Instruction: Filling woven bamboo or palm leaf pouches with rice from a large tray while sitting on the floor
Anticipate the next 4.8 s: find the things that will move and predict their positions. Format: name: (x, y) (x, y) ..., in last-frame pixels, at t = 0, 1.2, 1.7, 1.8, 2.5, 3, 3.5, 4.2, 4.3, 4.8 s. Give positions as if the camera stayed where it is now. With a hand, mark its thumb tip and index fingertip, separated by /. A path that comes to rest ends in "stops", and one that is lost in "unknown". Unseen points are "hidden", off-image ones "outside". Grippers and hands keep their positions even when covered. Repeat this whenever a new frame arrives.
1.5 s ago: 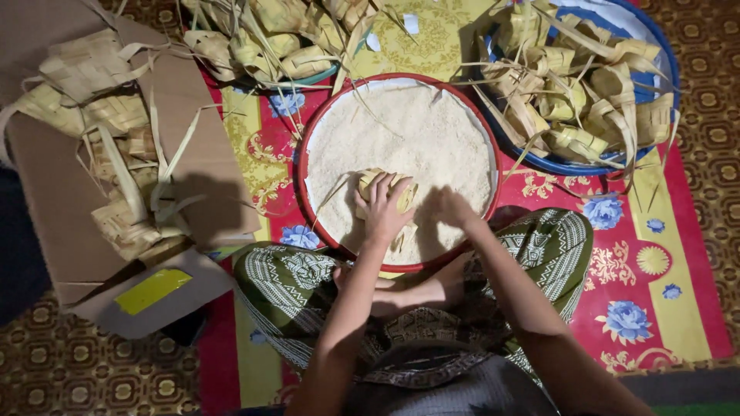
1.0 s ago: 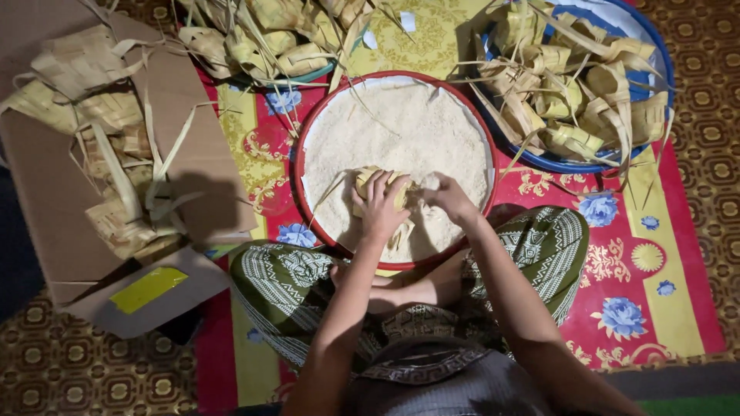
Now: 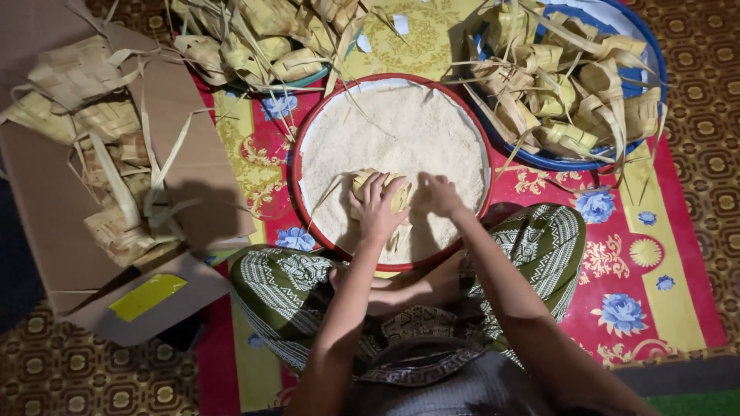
right hand: (417, 208)/(420, 176) (420, 206)/(424, 198) (395, 180)/(383, 163) (409, 189)/(392, 173) (399, 155)/(398, 140) (419, 161)/(421, 149) (446, 151)/(432, 160) (415, 186)/(417, 169) (421, 176)/(425, 171) (428, 166)/(427, 163)

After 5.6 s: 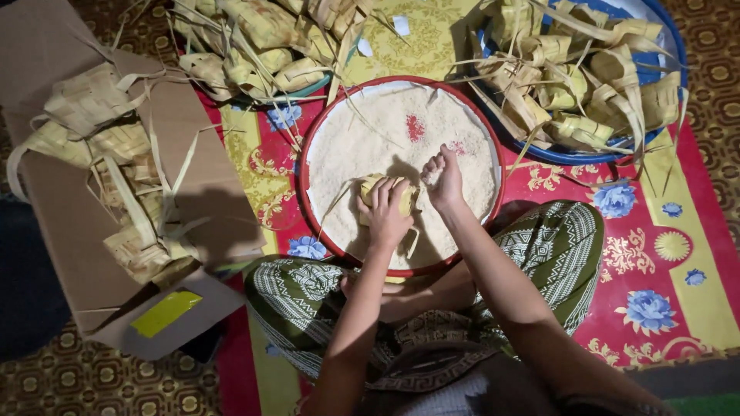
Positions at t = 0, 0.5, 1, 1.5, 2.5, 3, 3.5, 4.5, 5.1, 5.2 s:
right hand: (446, 145)/(444, 169) (422, 175)/(425, 181) (426, 166)/(429, 165) (442, 160)/(439, 175) (421, 156)/(423, 153) (430, 217)/(440, 192) (414, 179)/(418, 169) (432, 187)/(428, 163) (412, 185)/(416, 178) (418, 178)/(417, 163)

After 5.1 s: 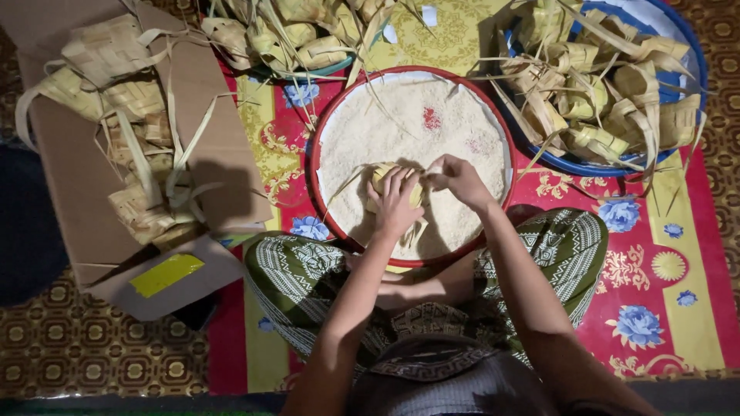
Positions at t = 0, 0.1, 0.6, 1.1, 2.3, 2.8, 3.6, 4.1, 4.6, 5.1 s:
right hand: (425, 179)/(429, 173) (431, 173)/(431, 157) (444, 185)/(448, 181) (442, 220)/(448, 198) (446, 198)/(448, 195) (428, 178)/(431, 153) (448, 179)/(450, 162) (440, 238)/(435, 187) (430, 186)/(442, 169) (461, 163)/(456, 171)

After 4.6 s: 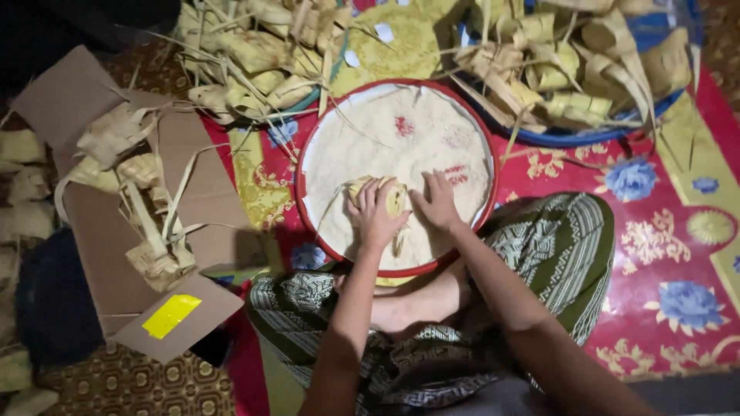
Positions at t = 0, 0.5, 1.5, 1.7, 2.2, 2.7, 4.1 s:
right hand: (410, 191)/(421, 172) (439, 162)/(440, 171) (437, 151)/(430, 159) (421, 136)/(415, 156) (428, 167)/(426, 173) (416, 152)/(408, 153) (426, 163)/(427, 172)

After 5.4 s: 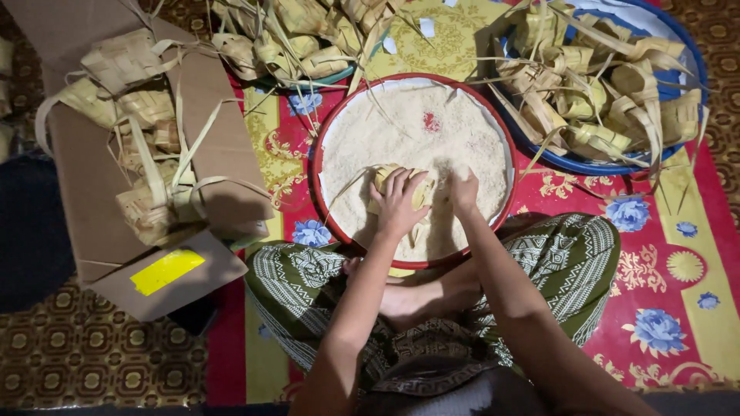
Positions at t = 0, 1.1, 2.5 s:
right hand: (449, 170)/(449, 169) (463, 148)/(452, 162) (450, 167)/(449, 175)

